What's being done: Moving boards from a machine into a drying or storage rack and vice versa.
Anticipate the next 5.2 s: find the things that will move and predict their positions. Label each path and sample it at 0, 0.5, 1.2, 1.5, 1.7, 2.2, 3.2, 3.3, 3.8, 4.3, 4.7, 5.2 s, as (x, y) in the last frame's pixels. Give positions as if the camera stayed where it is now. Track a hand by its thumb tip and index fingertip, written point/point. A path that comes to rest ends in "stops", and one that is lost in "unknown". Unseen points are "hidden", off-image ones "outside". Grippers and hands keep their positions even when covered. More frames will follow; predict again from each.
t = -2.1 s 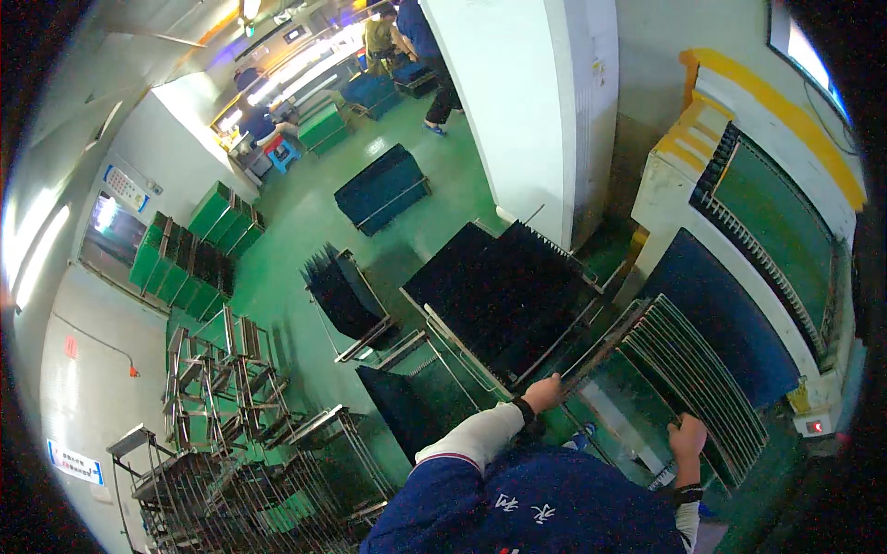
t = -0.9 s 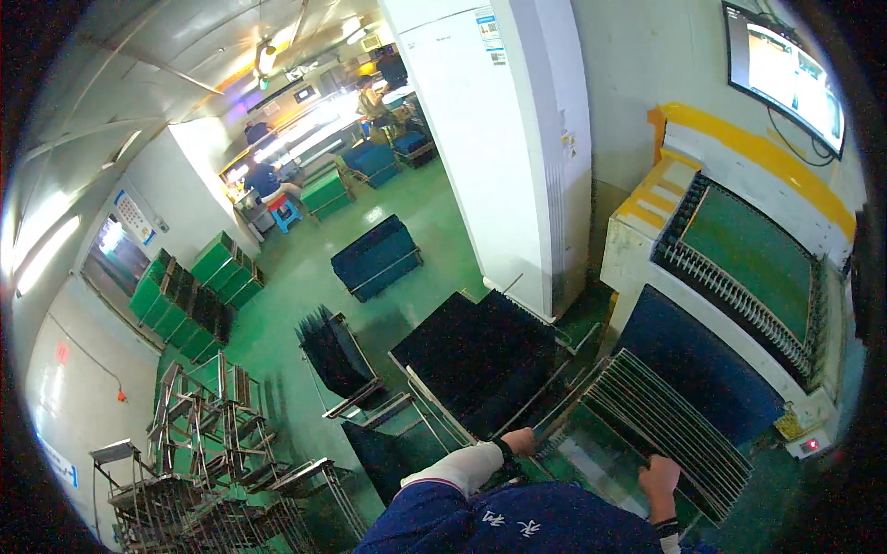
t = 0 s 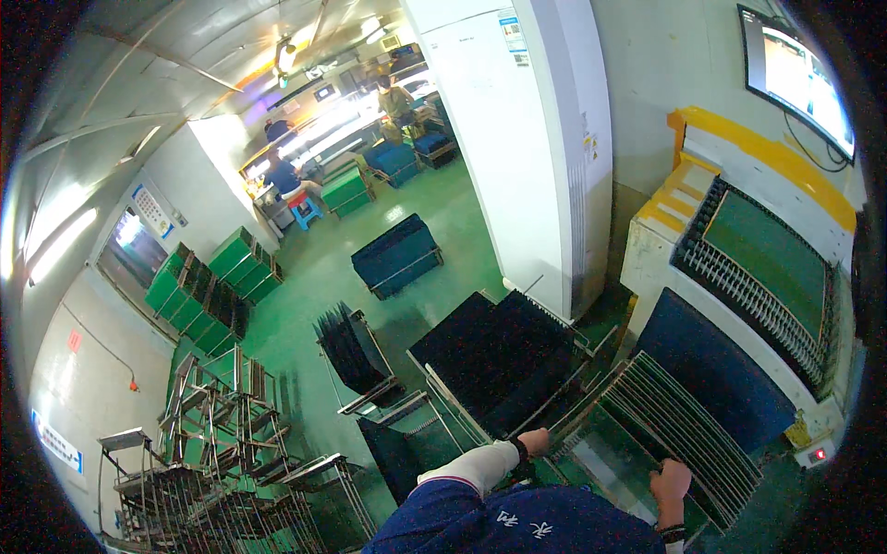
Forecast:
green circuit board: (653, 452) (649, 450) (648, 450) (649, 455) (654, 464) (690, 416) (742, 363) (743, 357) (757, 332) (770, 320) (762, 314) (763, 311)
left hand: (540, 448)/(540, 440) (540, 446)/(537, 441) (540, 445)/(535, 442) (535, 448)/(537, 441) (534, 448)/(540, 443) (532, 447)/(526, 448) (517, 443)/(513, 445) (512, 451)/(515, 451) (532, 440)/(530, 449) stops
right hand: (651, 477)/(664, 473) (651, 475)/(661, 471) (649, 475)/(660, 471) (644, 479)/(655, 474) (643, 480)/(654, 476) (737, 473)/(749, 464) (725, 423)/(720, 423) (731, 414)/(723, 416) (743, 383)/(735, 385) (761, 365)/(755, 367) (751, 366)/(744, 370) (753, 364)/(746, 368)

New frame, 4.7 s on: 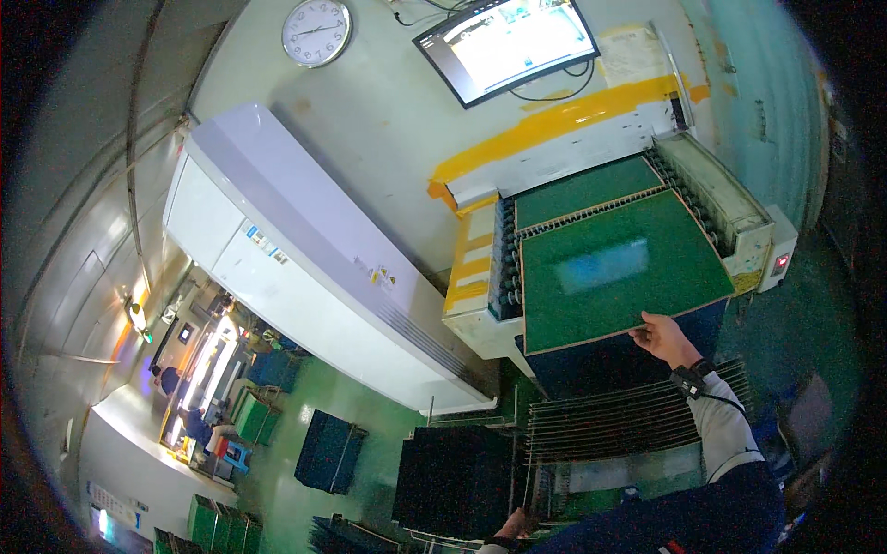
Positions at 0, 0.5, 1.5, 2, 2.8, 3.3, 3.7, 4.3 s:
green circuit board: (618, 269) (616, 267) (611, 258) (616, 243) stops
green circuit board: hidden hidden hidden hidden (620, 462) (620, 462) (635, 461) (652, 451)
right hand: (647, 311)/(643, 319) (645, 309)/(643, 318) (641, 298)/(640, 305) (633, 369)/(632, 374) (627, 479)/(626, 461) (636, 478)/(638, 463) (644, 468)/(647, 464) (632, 468)/(632, 465)

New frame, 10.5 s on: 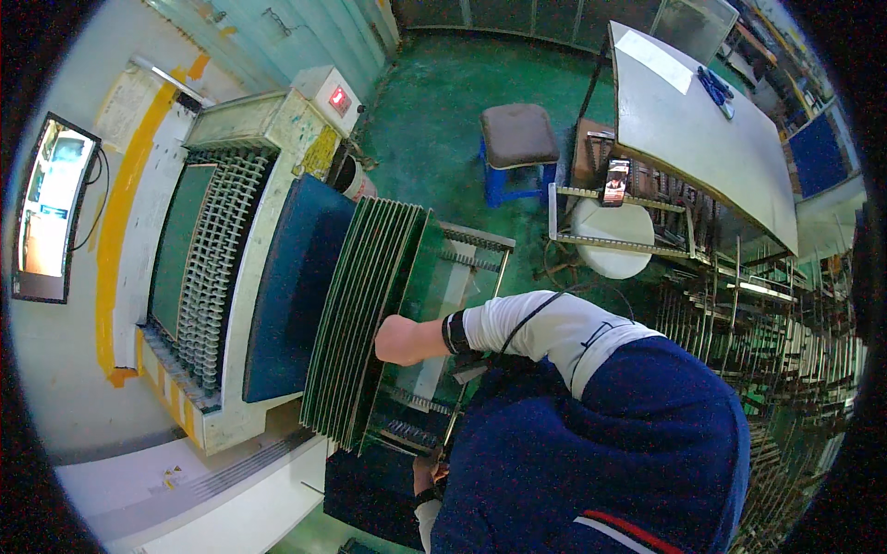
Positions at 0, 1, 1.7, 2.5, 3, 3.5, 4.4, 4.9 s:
green circuit board: (391, 332) (190, 306) (250, 281) (226, 271) (223, 269) (223, 266) (198, 263) (198, 263)
left hand: (436, 447)/(438, 456) (436, 447)/(442, 455) (448, 449)/(452, 451) (454, 447)/(460, 458) (453, 446)/(459, 457) (456, 447)/(459, 460) (447, 454)/(451, 463) (443, 457)/(444, 466)
right hand: (403, 352)/(403, 352) (293, 257)/(277, 253) (290, 276)/(296, 270) (253, 274)/(257, 281) (246, 273)/(253, 280) (241, 272)/(251, 280) (390, 376)/(379, 365) (404, 366)/(399, 362)

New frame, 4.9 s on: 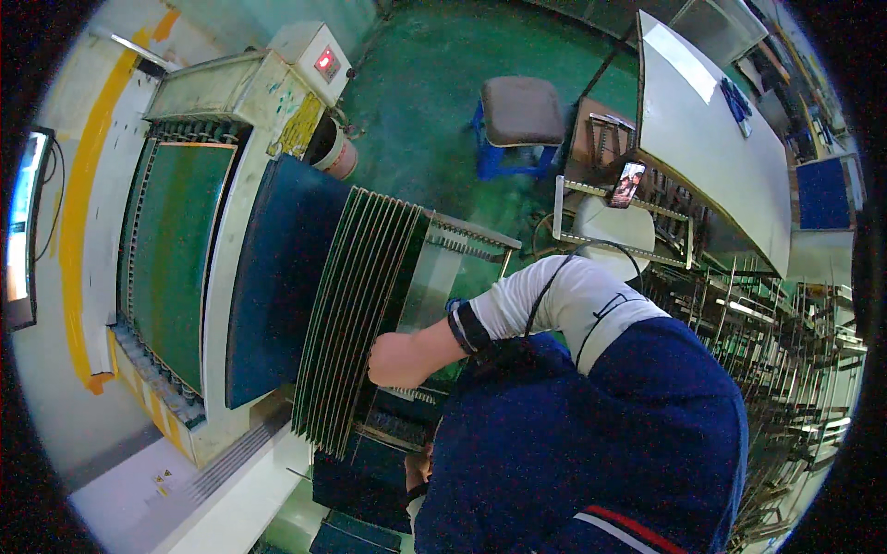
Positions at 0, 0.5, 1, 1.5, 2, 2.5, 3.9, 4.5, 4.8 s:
green circuit board: (380, 332) (380, 335) (378, 334) (378, 337) (380, 334) (383, 334) (383, 341) (361, 400) (171, 325)
left hand: (429, 446)/(430, 455) (429, 445)/(430, 455) (427, 441)/(428, 450) (424, 440)/(428, 449) (424, 439)/(414, 441) (428, 438)/(422, 443) (431, 431)/(434, 440) (432, 420)/(432, 425) (432, 425)/(435, 430)
right hand: (399, 378)/(394, 373) (396, 360)/(391, 359) (396, 356)/(392, 355) (396, 356)/(393, 354) (388, 350)/(384, 346) (388, 347)/(384, 343) (396, 341)/(392, 337) (360, 378)/(353, 360) (241, 230)/(213, 208)

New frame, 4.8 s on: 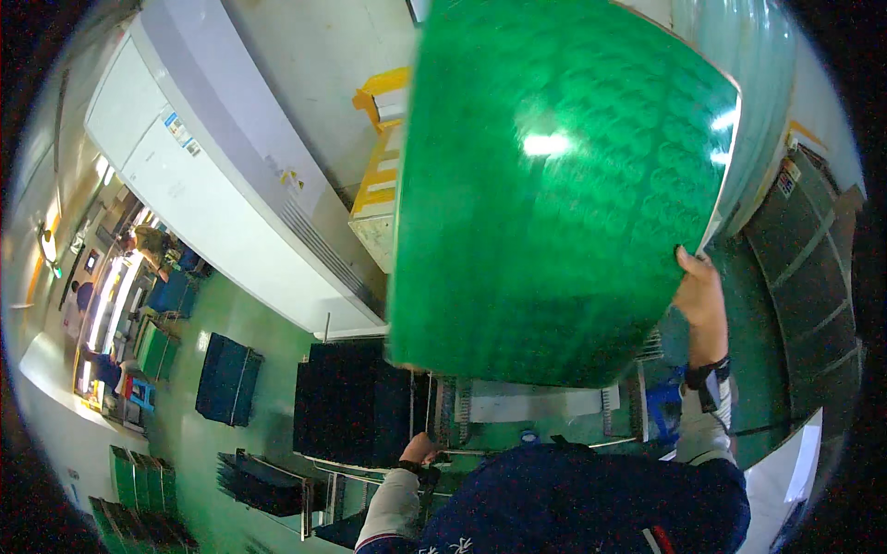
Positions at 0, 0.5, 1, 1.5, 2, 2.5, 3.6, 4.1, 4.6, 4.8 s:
green circuit board: (554, 201) (559, 229) (556, 221) (552, 214) (548, 208) (547, 206) (529, 201) stops
left hand: (442, 446)/(434, 450) (437, 449)/(425, 446) (438, 449)/(422, 449) (428, 463)/(422, 457) (432, 456)/(420, 456) (431, 456)/(422, 455) (434, 445)/(430, 448) stops
right hand: (678, 258)/(671, 232) (591, 280)/(586, 279) (571, 276)/(568, 280) (564, 267)/(563, 272) (559, 259)/(556, 264) (559, 255)/(558, 260) (561, 242)/(560, 246) (567, 233)/(564, 236) (542, 271)/(534, 279) (536, 347)/(531, 337)

